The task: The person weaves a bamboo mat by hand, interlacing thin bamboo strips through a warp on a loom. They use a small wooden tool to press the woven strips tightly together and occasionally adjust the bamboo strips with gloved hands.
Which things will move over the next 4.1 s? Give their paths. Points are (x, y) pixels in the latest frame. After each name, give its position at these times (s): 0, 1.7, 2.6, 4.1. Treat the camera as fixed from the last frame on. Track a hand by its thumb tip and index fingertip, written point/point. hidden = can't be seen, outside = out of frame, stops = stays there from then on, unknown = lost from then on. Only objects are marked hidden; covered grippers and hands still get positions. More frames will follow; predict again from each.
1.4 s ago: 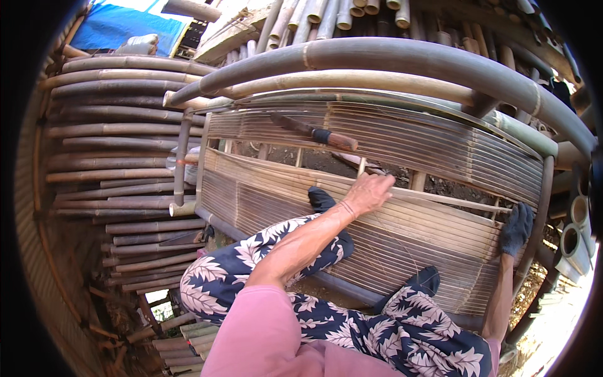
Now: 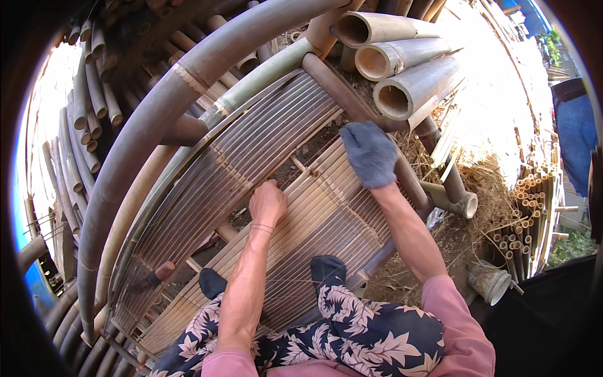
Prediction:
long pale bamboo slat: (250, 227) (239, 238) stops
thin binding strand: (316, 175) (372, 284) (320, 181) (341, 186)
left hand: (277, 185)/(278, 184) (290, 164)/(290, 169) (317, 200)/(295, 180) (304, 201)/(292, 183)
right hand: (349, 135)/(350, 134) (525, 285)/(522, 285) (322, 179)/(331, 177) (364, 177)/(364, 184)

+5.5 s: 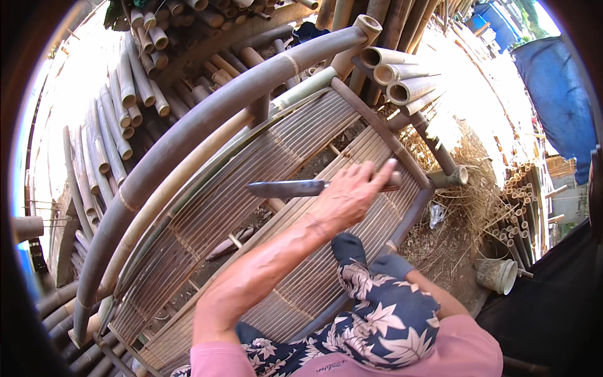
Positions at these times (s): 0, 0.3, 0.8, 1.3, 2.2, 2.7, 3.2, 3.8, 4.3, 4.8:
wooden-handled knife: (316, 188) (341, 107) (338, 106) (303, 124) (297, 112) stops
thin binding strand: hidden hidden hidden hidden (240, 255) (253, 241) (237, 254) (333, 247) (254, 249) (234, 243)
left hand: (367, 190)/(385, 164) (376, 130)/(398, 119) (374, 91)/(377, 71) (345, 116)/(348, 102) (229, 243)/(233, 250) (244, 244)/(245, 243) (234, 253)/(237, 253) (238, 246)/(240, 251) (245, 252)/(245, 252) (246, 253)/(243, 248)
right hand: (371, 268)/(373, 266) (369, 273)/(370, 277) (374, 271)/(374, 277) (374, 270)/(372, 276) (393, 153)/(392, 150) (256, 235)/(259, 235) (244, 256)/(235, 245) (487, 257)/(494, 254) (264, 254)/(269, 240) (246, 219)/(247, 231)

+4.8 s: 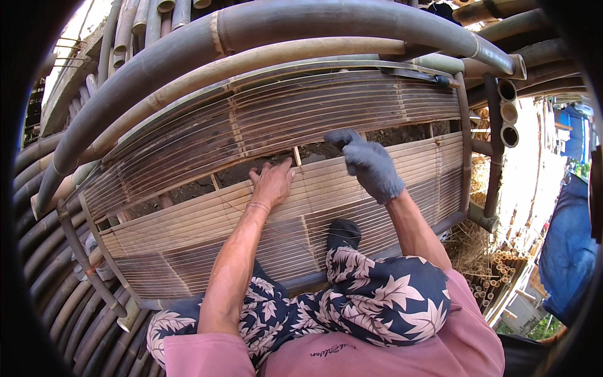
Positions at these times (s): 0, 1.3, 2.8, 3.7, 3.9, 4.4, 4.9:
thin binding strand: (316, 162) (340, 181) (311, 184) stops
thin binding strand: hidden hidden (250, 227) (242, 186) (248, 185) (239, 185) (222, 210)
left hand: (292, 172)/(289, 164) (248, 218)/(254, 209) (244, 228)/(241, 211) (208, 192)/(210, 191) (209, 197)/(210, 199) (228, 187)/(228, 187) (215, 200)/(222, 200)
right hand: (348, 145)/(335, 156) (380, 170)/(374, 180) (247, 230)/(271, 233) (346, 142)/(341, 140) (323, 148)/(331, 153) (244, 182)/(251, 181) (222, 221)/(224, 210)

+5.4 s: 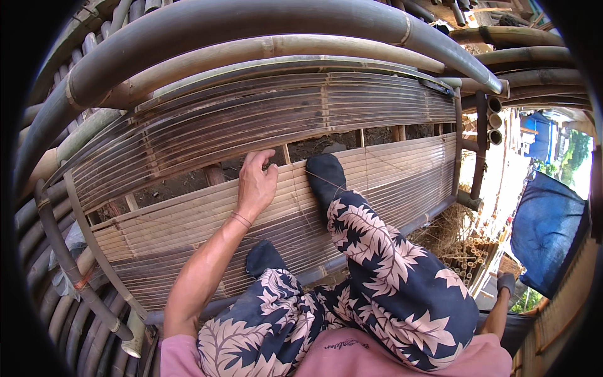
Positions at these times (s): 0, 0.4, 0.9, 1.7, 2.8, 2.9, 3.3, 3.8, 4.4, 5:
thin binding strand: (328, 182) (322, 179) (315, 211) (293, 185) hidden hidden hidden hidden hidden hidden
thin binding strand: hidden hidden hidden hidden hidden (187, 228) (150, 183) (153, 199) (155, 199) (132, 236)
left hand: (273, 169)/(271, 154) (304, 296)/(308, 286) (313, 270)/(311, 266) (279, 170)/(271, 176) (215, 238)/(210, 234) (185, 237)/(179, 233) (91, 241)/(90, 238) (127, 210)/(123, 215) (142, 197)/(149, 195) (122, 229)/(129, 228)
right hand: (496, 265)/(498, 267) (349, 172)/(353, 148) (317, 184)/(323, 183) (301, 193)/(317, 201) (274, 185)/(248, 154) (207, 251)/(186, 214) (230, 115)/(235, 120) (198, 182)/(203, 181) (159, 199)/(167, 195) (137, 255)/(135, 244)

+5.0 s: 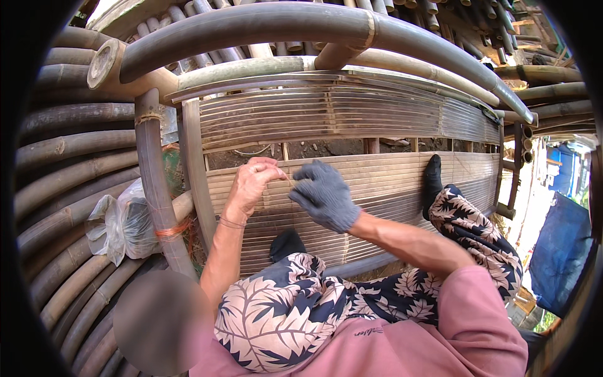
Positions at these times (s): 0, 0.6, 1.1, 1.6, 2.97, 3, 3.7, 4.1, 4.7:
long pale bamboo slat: hidden hidden hidden hidden hidden hidden (335, 135) (351, 138) (364, 158)
thin binding strand: (289, 180) (400, 182) (302, 174) (297, 166) (305, 171) (299, 162) (296, 178) (288, 177) (321, 169)
left hand: (276, 172)/(281, 174) (281, 160)/(275, 166) (280, 169)/(275, 168) (280, 165)/(283, 170) (330, 214)/(327, 201) (321, 206)/(317, 189) (268, 165)/(259, 170) (253, 164)/(242, 146) (245, 158)/(238, 157)
right hand: (294, 200)/(295, 188) (514, 279)/(519, 276) (313, 174)/(318, 149) (301, 162)/(303, 159) (288, 153)/(295, 158) (289, 149)/(291, 152) (300, 179)/(316, 190) (360, 142)/(357, 147) (364, 147)/(370, 152)

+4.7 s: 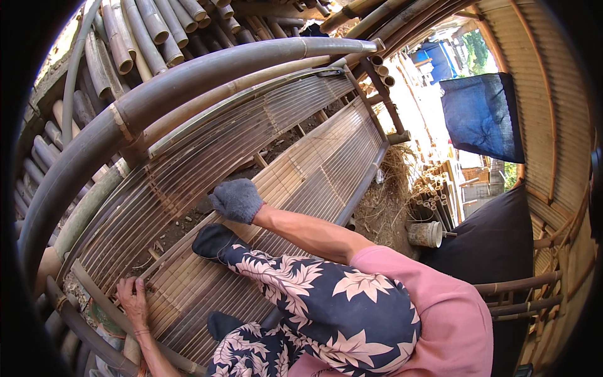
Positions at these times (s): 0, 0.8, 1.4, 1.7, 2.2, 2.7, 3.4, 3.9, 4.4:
thin binding strand: (186, 259) (212, 222) (168, 257) (164, 256) (170, 264) (246, 229) (169, 268) (174, 263) (178, 255)
left hand: (139, 280)/(135, 281) (193, 254)/(183, 238) (158, 259)/(161, 266) (155, 258)/(158, 261) (162, 263)/(166, 264) (153, 260)/(154, 262) (166, 259)/(169, 265) (166, 259)/(165, 255) (168, 265)/(152, 250)
right hand: (216, 201)/(224, 201) (336, 98)/(314, 94) (170, 253)/(177, 251) (174, 252)/(173, 249) (177, 276)/(178, 265) (371, 200)/(368, 190) (180, 265)/(187, 262) (185, 261)/(201, 252) (189, 251)/(201, 247)

